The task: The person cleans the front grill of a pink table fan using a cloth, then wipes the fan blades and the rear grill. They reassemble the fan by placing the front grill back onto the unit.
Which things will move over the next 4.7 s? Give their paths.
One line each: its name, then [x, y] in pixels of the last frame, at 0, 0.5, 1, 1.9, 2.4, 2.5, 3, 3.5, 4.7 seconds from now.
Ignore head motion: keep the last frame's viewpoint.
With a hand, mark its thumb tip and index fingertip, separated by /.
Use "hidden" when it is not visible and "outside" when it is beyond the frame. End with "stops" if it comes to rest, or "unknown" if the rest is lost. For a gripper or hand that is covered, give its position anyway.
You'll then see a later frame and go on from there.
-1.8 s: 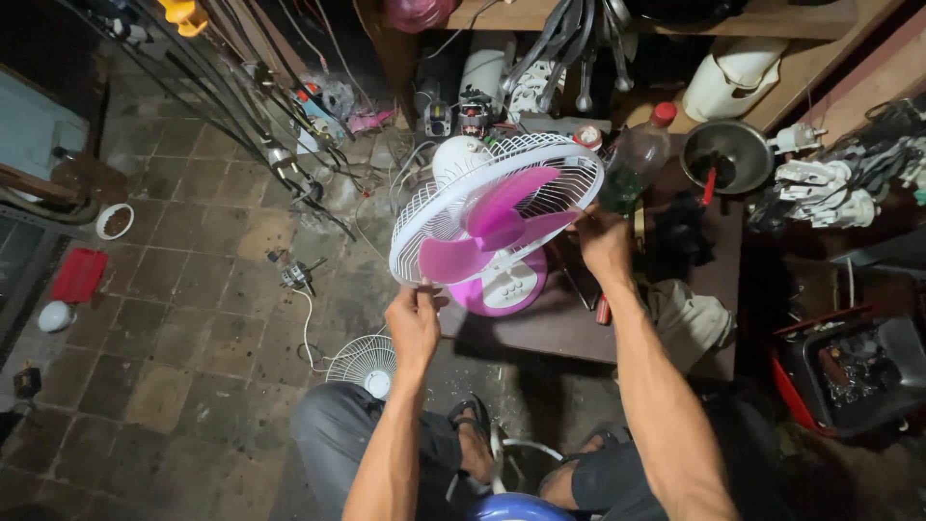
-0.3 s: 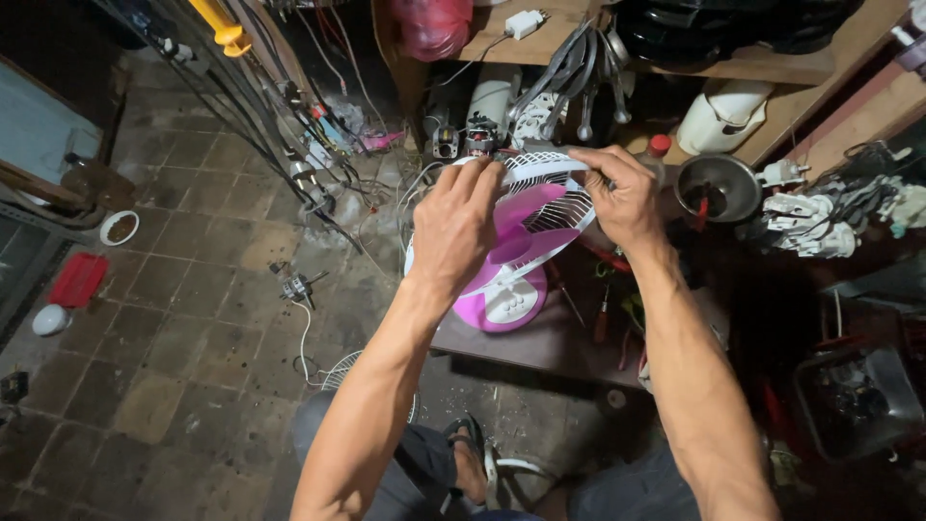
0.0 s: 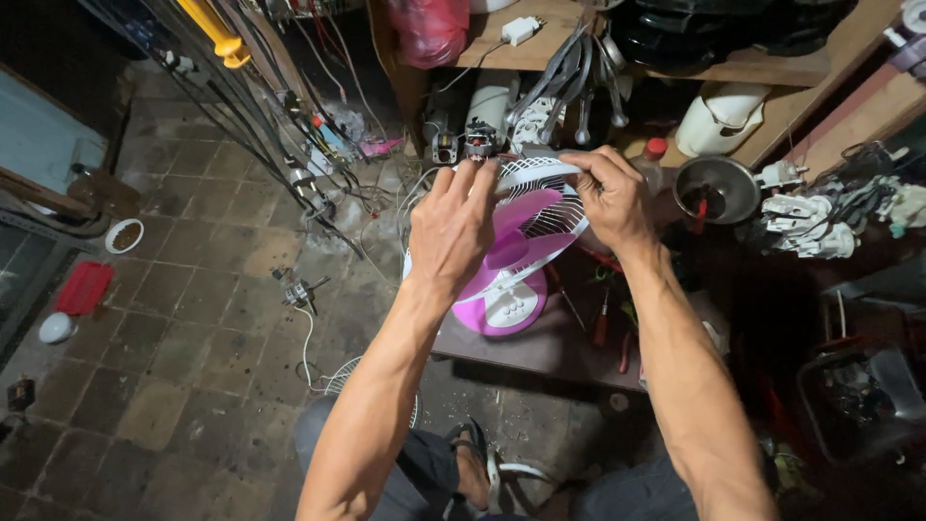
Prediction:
pink and white table fan: [505, 243] [507, 242] [508, 244] [499, 250] [501, 247] [500, 248] [496, 252] [489, 257] [493, 247]
left hand: [490, 188]/[495, 168] [502, 186]/[509, 172] [505, 187]/[508, 171] [509, 181]/[510, 170] [496, 181]/[506, 171] [498, 181]/[506, 171] [478, 197]/[493, 184] [431, 259]/[425, 258] [425, 302]/[423, 289]
right hand: [566, 168]/[560, 157] [564, 166]/[559, 159] [570, 166]/[561, 159] [569, 181]/[567, 161] [583, 186]/[583, 177] [594, 187]/[582, 171] [571, 170]/[564, 167] [570, 180]/[568, 167] [528, 300]/[537, 300]

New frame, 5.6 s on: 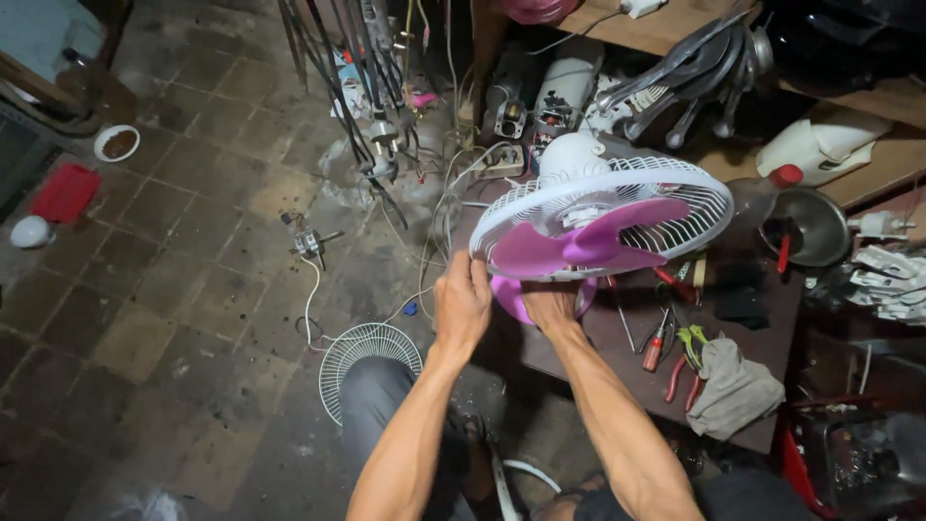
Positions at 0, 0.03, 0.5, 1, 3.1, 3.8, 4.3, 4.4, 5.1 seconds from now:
white round front fan grill: [370, 365] [370, 365] [370, 365] [370, 365] [196, 445] [517, 391] [543, 402] [550, 407] [525, 410]
beige cleaning cloth: [734, 389] [734, 389] [734, 389] [734, 389] [724, 379] [753, 388] [667, 436] [616, 464] [575, 503]
left hand: [477, 263]/[482, 262] [476, 259]/[481, 258] [445, 268]/[439, 257] [366, 497]/outside [266, 471]/[273, 455] [413, 436]/[440, 449] [443, 417]/[469, 443] [454, 421]/[487, 442] [429, 451]/[461, 462]
right hand: [504, 292]/[521, 283] [503, 290]/[520, 281] [510, 305]/[528, 280] [518, 463]/[514, 453] [736, 360]/[750, 354] [812, 376]/[793, 355] [624, 452]/[664, 384] [532, 482]/[557, 412] [561, 502]/[542, 494]

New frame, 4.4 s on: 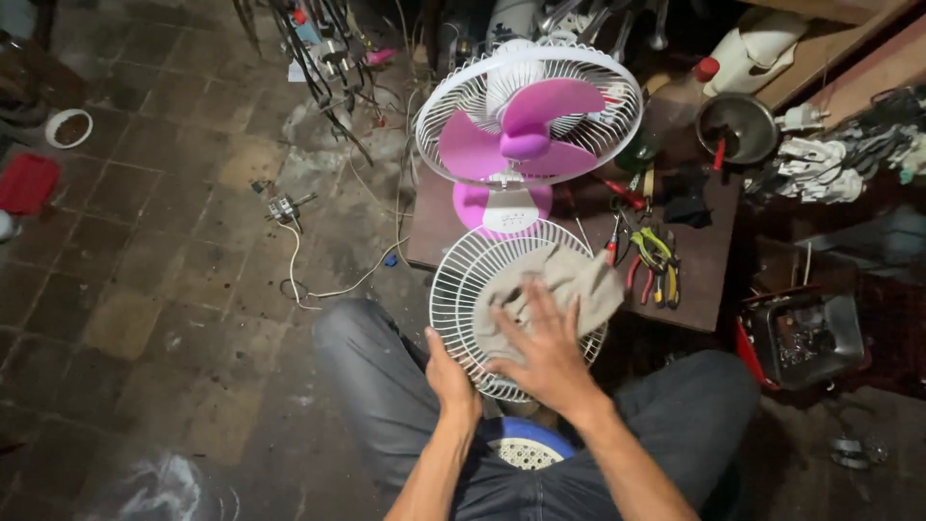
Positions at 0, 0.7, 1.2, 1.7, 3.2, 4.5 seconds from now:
white round front fan grill: [517, 310] [491, 313] [509, 317] [501, 278] [516, 332] [527, 349]
beige cleaning cloth: [550, 297] [522, 319] [537, 341] [560, 331] [514, 336] [594, 284]
left hand: [428, 318]/[459, 337] [407, 342]/[437, 351] [411, 335]/[439, 372] [414, 335]/[437, 359] [462, 405]/[459, 320] [456, 394]/[475, 345]
right hand: [499, 356]/[514, 294] [522, 364]/[505, 358] [509, 374]/[500, 338] [577, 355]/[563, 330] [508, 357]/[496, 333] [589, 297]/[610, 262]

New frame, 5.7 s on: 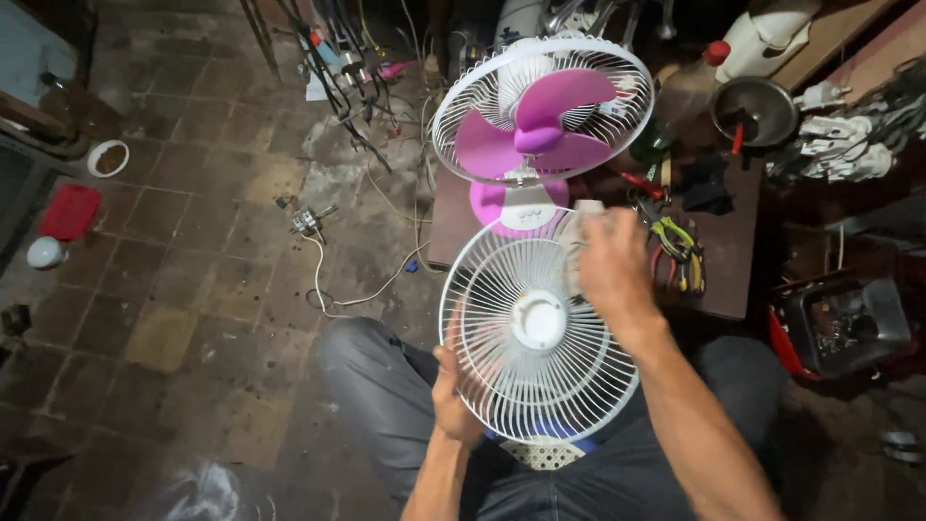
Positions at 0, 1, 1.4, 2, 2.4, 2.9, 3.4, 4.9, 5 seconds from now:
white round front fan grill: [538, 323] [522, 322] [569, 330] [509, 307] [518, 310] [531, 309] [537, 334] [536, 340] [521, 333]
beige cleaning cloth: [582, 243] [581, 300] [576, 262] [537, 318] [572, 292] [504, 348] [574, 277] [536, 247] [584, 241]
left hand: [443, 347]/[476, 297] [478, 344]/[471, 289] [484, 344]/[501, 296] [425, 338]/[450, 293] [459, 344]/[461, 289] [436, 345]/[465, 296] [467, 349]/[472, 304] [481, 361]/[493, 310] [465, 355]/[471, 303]
right hand: [584, 251]/[578, 235] [594, 336]/[577, 302] [572, 293]/[576, 254] [585, 340]/[559, 322] [577, 342]/[565, 326] [520, 380]/[499, 362] [573, 323]/[565, 302] [564, 280]/[560, 268] [591, 292]/[582, 282]

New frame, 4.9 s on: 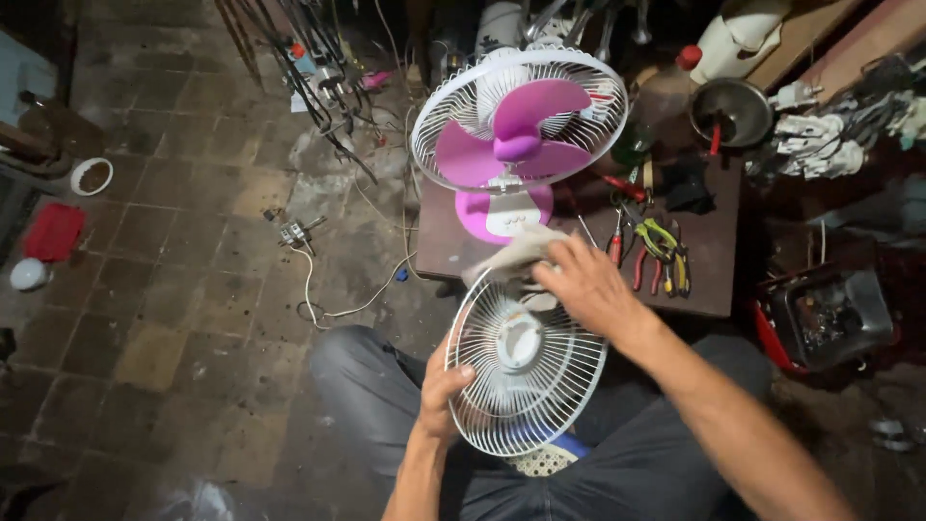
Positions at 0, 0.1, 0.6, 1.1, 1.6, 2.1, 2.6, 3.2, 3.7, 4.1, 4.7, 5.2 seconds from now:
white round front fan grill: [524, 350] [508, 344] [535, 329] [469, 337] [477, 316] [484, 333] [493, 350] [532, 349] [546, 287] [690, 352] [533, 210] [527, 149]
beige cleaning cloth: [521, 258] [569, 249] [501, 363] [701, 245] [664, 250] [666, 251] [677, 247] stops
left hand: [469, 374]/[480, 321] [453, 367]/[459, 315] [482, 397]/[480, 316] [421, 396]/[416, 339] [414, 372]/[410, 325] [411, 372]/[422, 330] [407, 364]/[436, 335] [472, 350]/[496, 348] [442, 337]/[478, 328] [403, 346]/[458, 322] [467, 253]/[415, 205] [469, 179]/[414, 135]
right hand: [550, 288]/[546, 276] [578, 298]/[569, 290] [513, 368]/[501, 348] [691, 265]/[702, 249] [678, 263]/[699, 253] [669, 269]/[695, 252] [698, 256]/[704, 242] [637, 288]/[635, 243] [645, 274]/[636, 282] [651, 314]/[649, 323] [630, 234]/[633, 210] [610, 192]/[622, 169]

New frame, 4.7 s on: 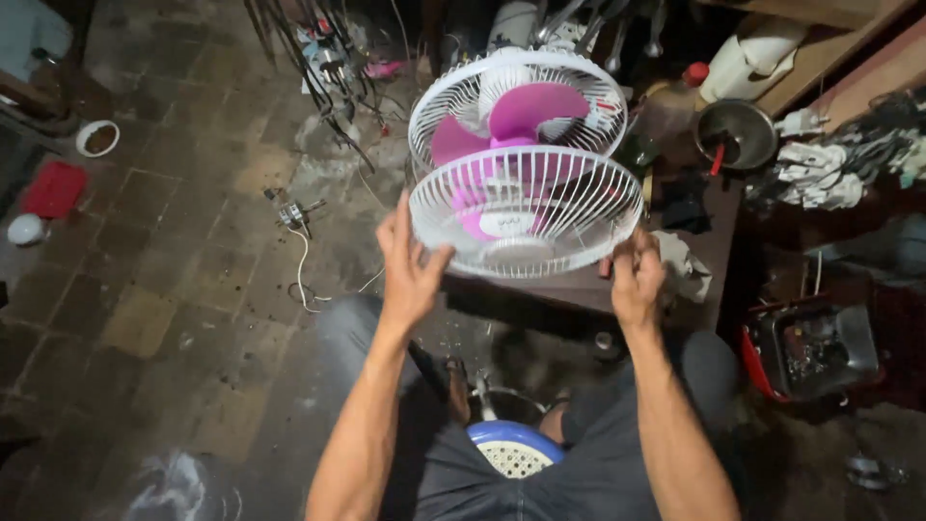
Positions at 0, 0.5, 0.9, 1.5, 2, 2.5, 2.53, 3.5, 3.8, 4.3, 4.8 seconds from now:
white round front fan grill: [525, 213] [525, 152] [524, 144] [524, 138] [520, 137] [520, 139] [520, 136] [516, 145] stops
left hand: [455, 250]/[407, 197] [464, 176]/[412, 128] [469, 171]/[421, 122] [464, 172]/[415, 125] [462, 171]/[415, 123] [429, 151]/[415, 129] [429, 149]/[416, 129] [460, 146]/[409, 125] [501, 163]/[409, 116] stops
right hand: [621, 245]/[626, 222] [606, 202]/[620, 179] [586, 198]/[616, 174] [580, 185]/[613, 155] [581, 187]/[606, 159] [609, 183]/[605, 169] [610, 182]/[606, 168] [593, 182]/[608, 156] [591, 185]/[604, 163] [574, 180]/[578, 162] [585, 193]/[591, 190]

